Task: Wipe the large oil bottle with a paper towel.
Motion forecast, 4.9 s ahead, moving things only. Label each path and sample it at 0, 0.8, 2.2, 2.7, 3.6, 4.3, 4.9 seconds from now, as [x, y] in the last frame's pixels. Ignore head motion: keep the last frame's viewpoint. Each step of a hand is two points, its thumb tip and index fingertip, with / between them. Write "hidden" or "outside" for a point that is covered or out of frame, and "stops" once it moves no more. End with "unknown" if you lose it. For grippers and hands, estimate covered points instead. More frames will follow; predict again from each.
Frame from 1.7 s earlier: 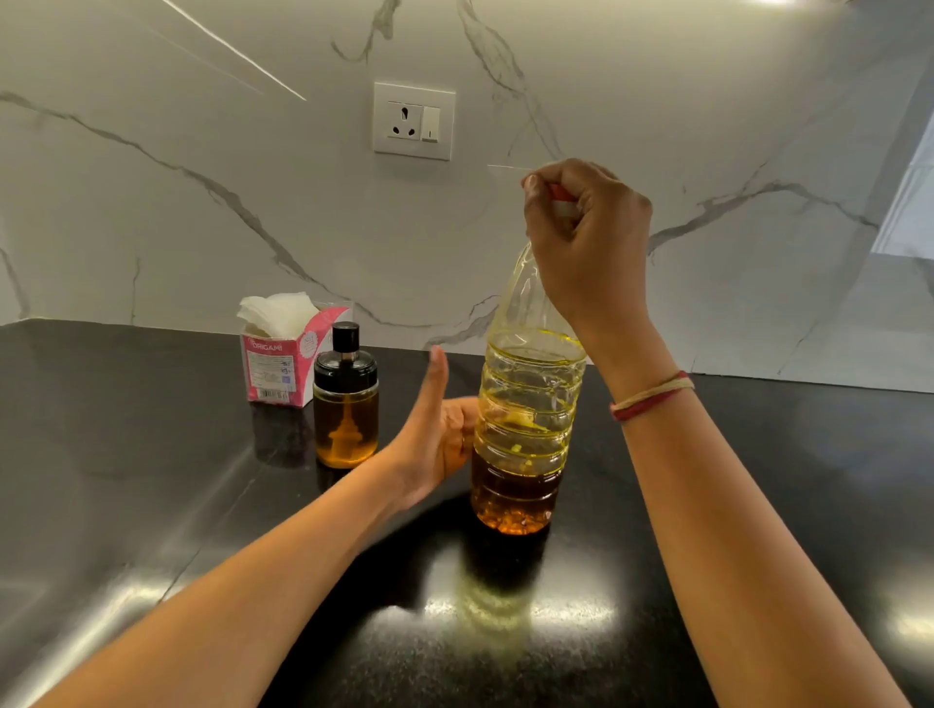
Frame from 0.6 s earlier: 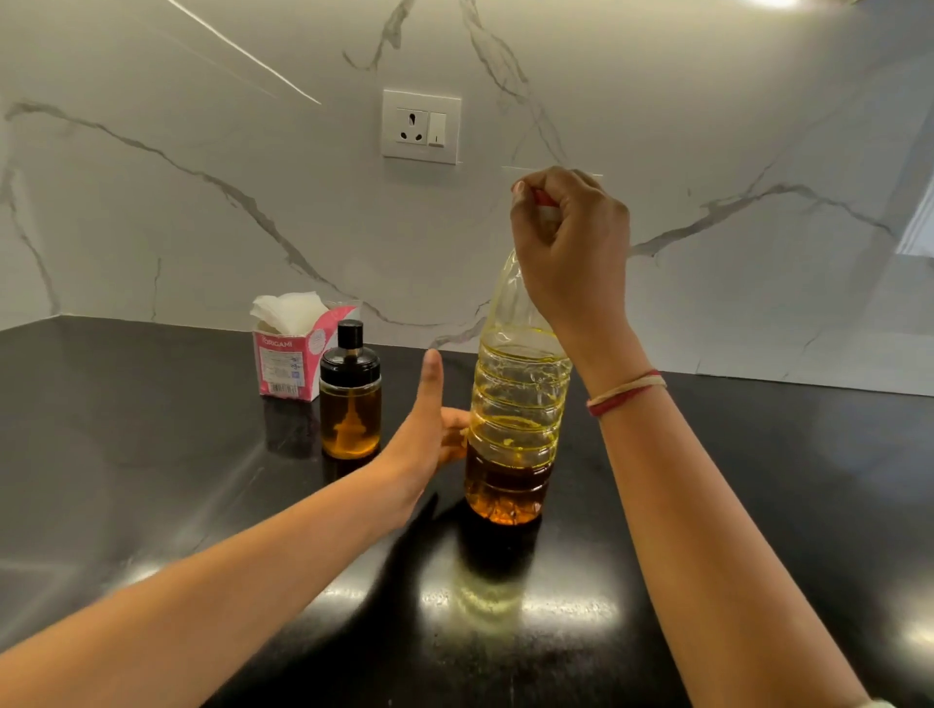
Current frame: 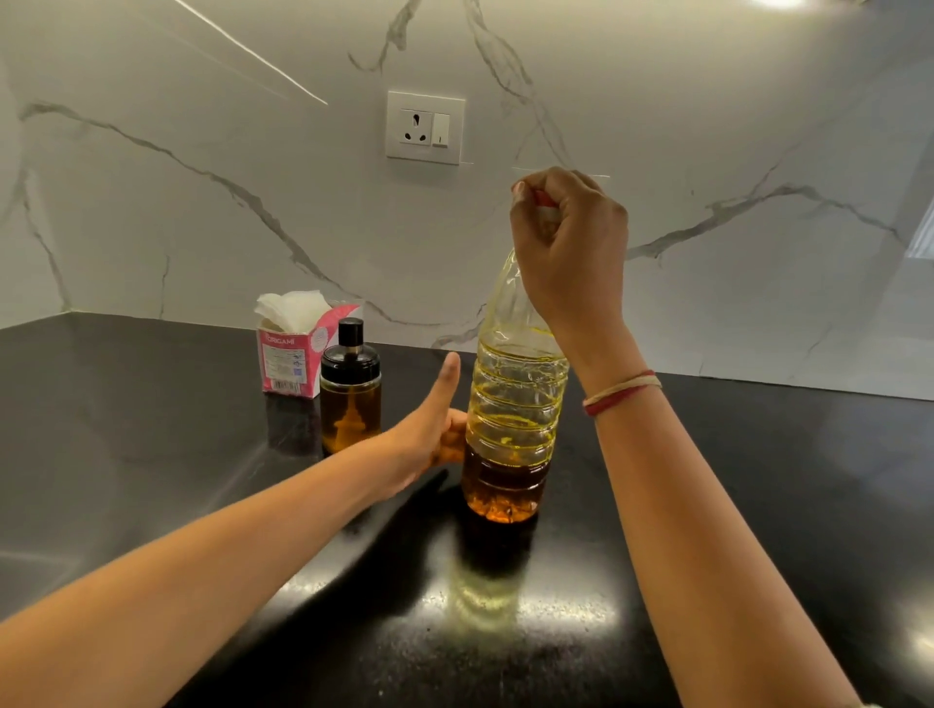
large clear oil bottle with red cap: [520, 368] [518, 369] [520, 368] [521, 368] [520, 368] [518, 366] [498, 342]
crumpled oil-stained paper towel: hidden [468, 406] hidden [448, 422] [466, 426] [458, 447] [454, 390]
left hand: [452, 352]/[508, 442] [428, 327]/[505, 406] [465, 387]/[495, 404] [476, 387]/[485, 394] [453, 412]/[526, 416] [473, 463]/[470, 424] [441, 388]/[455, 367]
right hand: [524, 190]/[517, 200] [524, 186]/[516, 203] [520, 187]/[512, 199] [520, 187]/[512, 199] [518, 187]/[509, 202] [520, 189]/[512, 201] [520, 112]/[548, 56]

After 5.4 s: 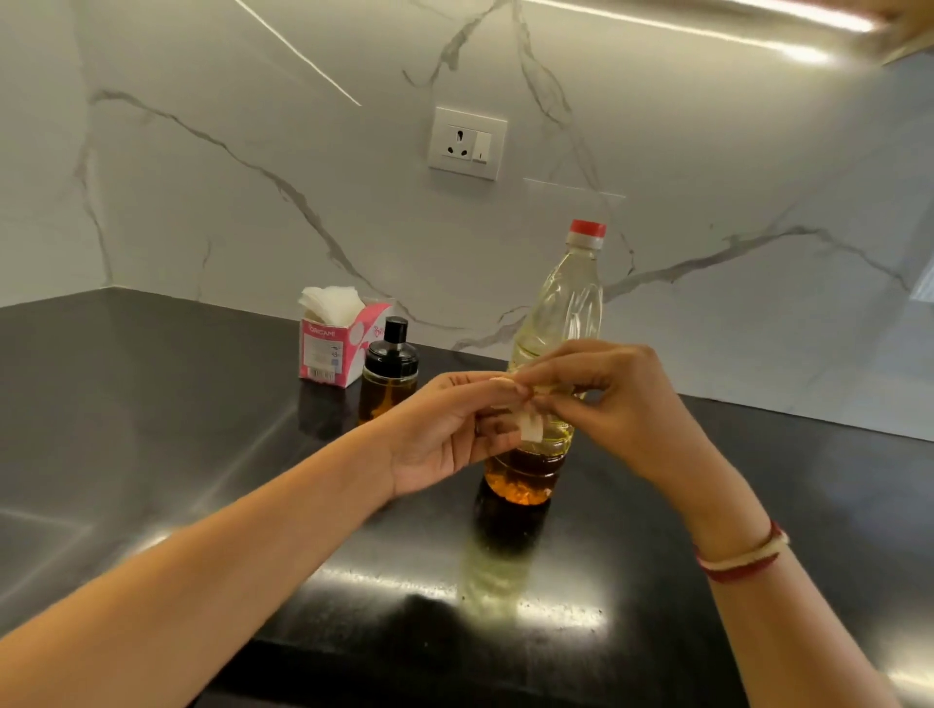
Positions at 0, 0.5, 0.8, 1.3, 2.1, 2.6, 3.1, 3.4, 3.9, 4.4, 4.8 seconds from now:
large clear oil bottle with red cap: [556, 343] [552, 366] stops
crumpled oil-stained paper towel: [527, 418] [532, 414] [502, 425] [483, 428] [487, 421] [502, 429] [494, 453] [500, 439] [528, 442] [537, 420] [546, 424]
left hand: [529, 390]/[549, 392] [530, 516]/[508, 405] [540, 497]/[527, 427] [535, 492]/[526, 429] [535, 484]/[532, 435] [533, 498]/[531, 429] stops
right hand: [528, 397]/[508, 373] [554, 424]/[555, 404] [531, 451]/[520, 415] [508, 430]/[511, 424] [514, 442]/[504, 430] [534, 445]/[514, 420] [522, 469]/[507, 452] [530, 458]/[513, 441] [556, 462]/[539, 447] [559, 430]/[556, 423] [535, 421]/[550, 431]

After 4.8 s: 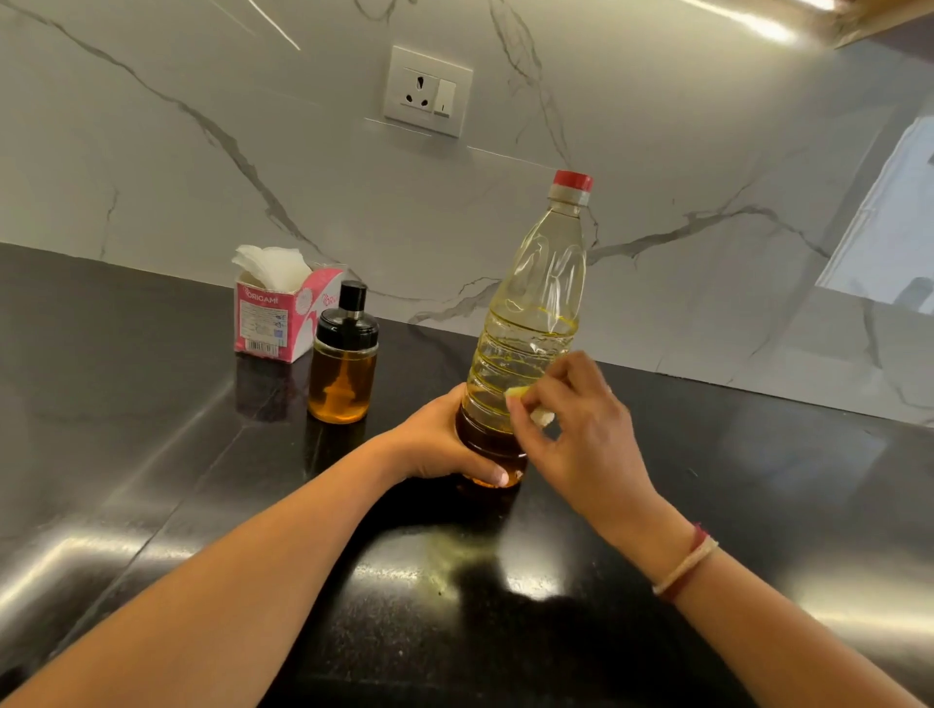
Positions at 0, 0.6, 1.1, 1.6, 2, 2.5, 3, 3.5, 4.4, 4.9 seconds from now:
crumpled oil-stained paper towel: [525, 400] [541, 407] [553, 413] [540, 401] [522, 388] [526, 466] [538, 386] [563, 406] [551, 423] [555, 430]
left hand: [508, 484]/[506, 405] [501, 481]/[502, 402] [504, 483]/[499, 400] [510, 485]/[500, 402] [508, 484]/[496, 404] [511, 487]/[498, 409] [508, 484]/[496, 403] [509, 488]/[497, 400] [587, 301]/[490, 253] [594, 288]/[541, 268]
right hand: [514, 397]/[529, 407] [544, 464]/[529, 462] [551, 414]/[549, 400] [566, 380]/[531, 389] [550, 353]/[501, 374] [518, 467]/[523, 456] [536, 390]/[525, 377] [572, 403]/[561, 390] [554, 419]/[544, 412] [550, 415]/[539, 417]

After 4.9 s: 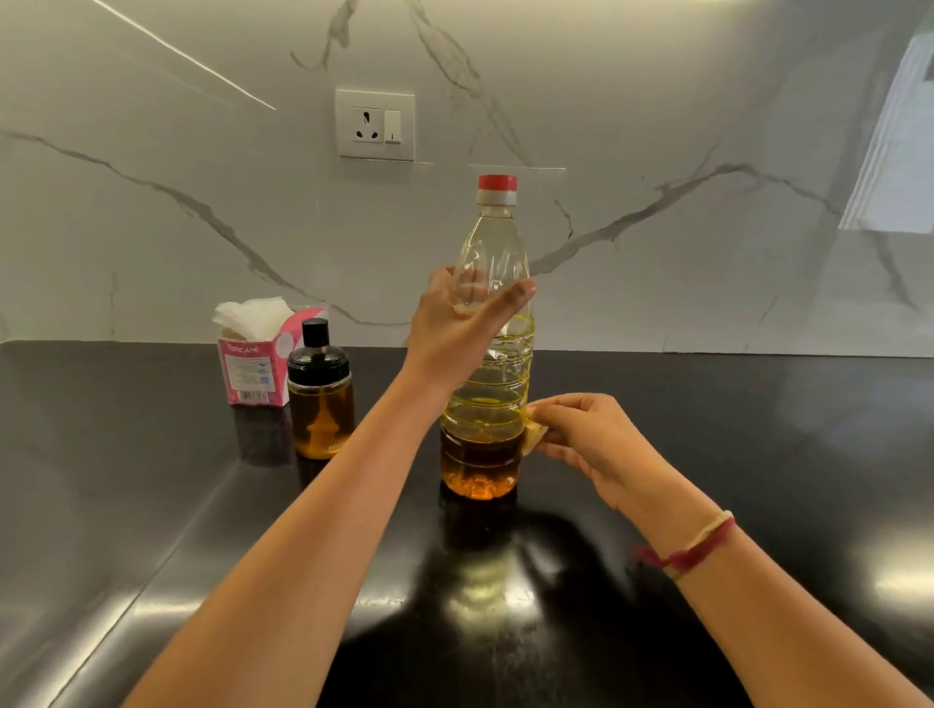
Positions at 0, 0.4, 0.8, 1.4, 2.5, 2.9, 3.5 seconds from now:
crumpled oil-stained paper towel: [533, 431] [521, 455] [522, 440] [523, 436] [493, 396] hidden hidden
right hand: [526, 415]/[514, 419] [564, 390]/[495, 434] [571, 372]/[486, 416] [581, 349]/[496, 418] [555, 323]/[478, 398] [520, 336]/[459, 401] [546, 344]/[478, 421]

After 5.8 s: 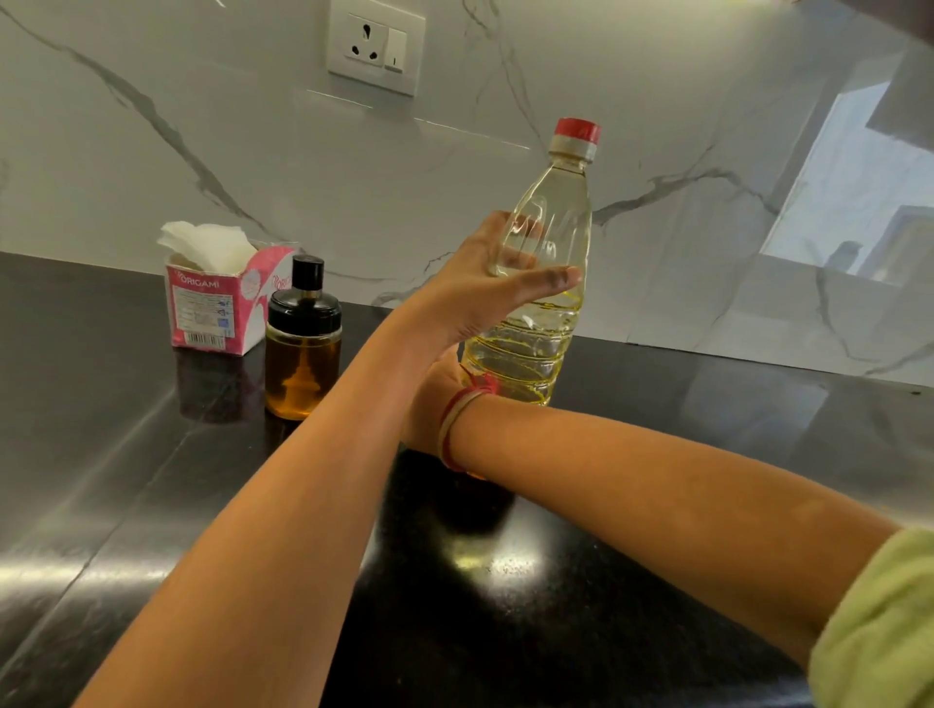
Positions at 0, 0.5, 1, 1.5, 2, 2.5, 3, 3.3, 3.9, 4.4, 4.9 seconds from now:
crumpled oil-stained paper towel: hidden hidden [423, 458] [443, 465] [460, 446] [467, 431] [479, 457] [478, 434] [485, 473] [509, 468] [539, 428]

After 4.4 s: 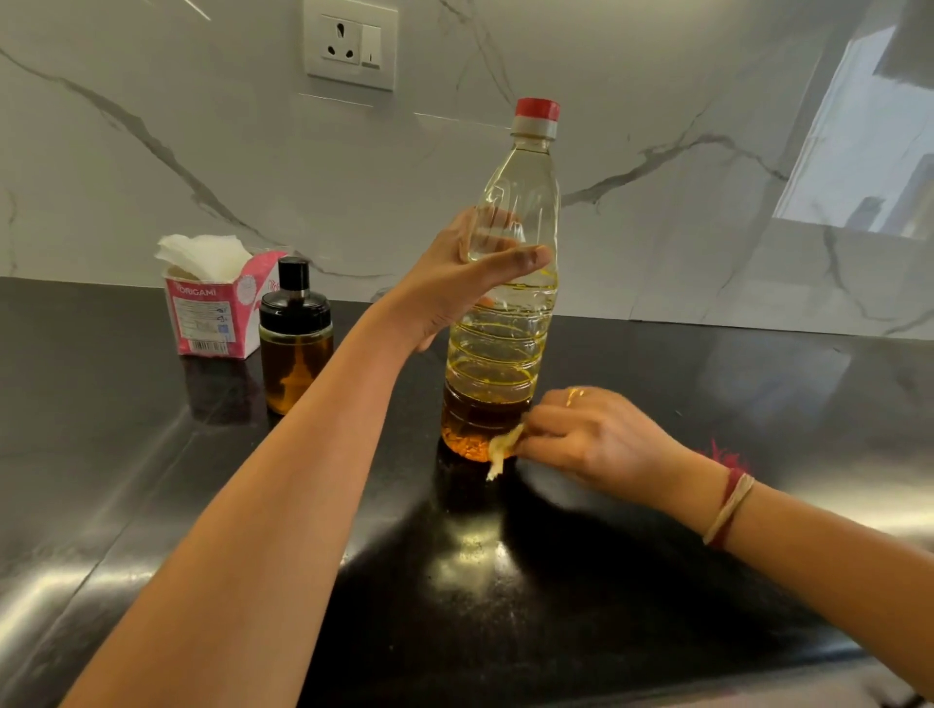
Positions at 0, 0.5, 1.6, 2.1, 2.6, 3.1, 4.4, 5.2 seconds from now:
crumpled oil-stained paper towel: [502, 448] [530, 408] [472, 442] [462, 457] [492, 437] hidden [449, 468] hidden
right hand: [524, 438]/[523, 442] [522, 415]/[530, 416] [481, 452]/[468, 443] [496, 501]/[484, 482] [503, 454]/[503, 457] [497, 361]/[475, 356] [471, 469]/[425, 455] unknown

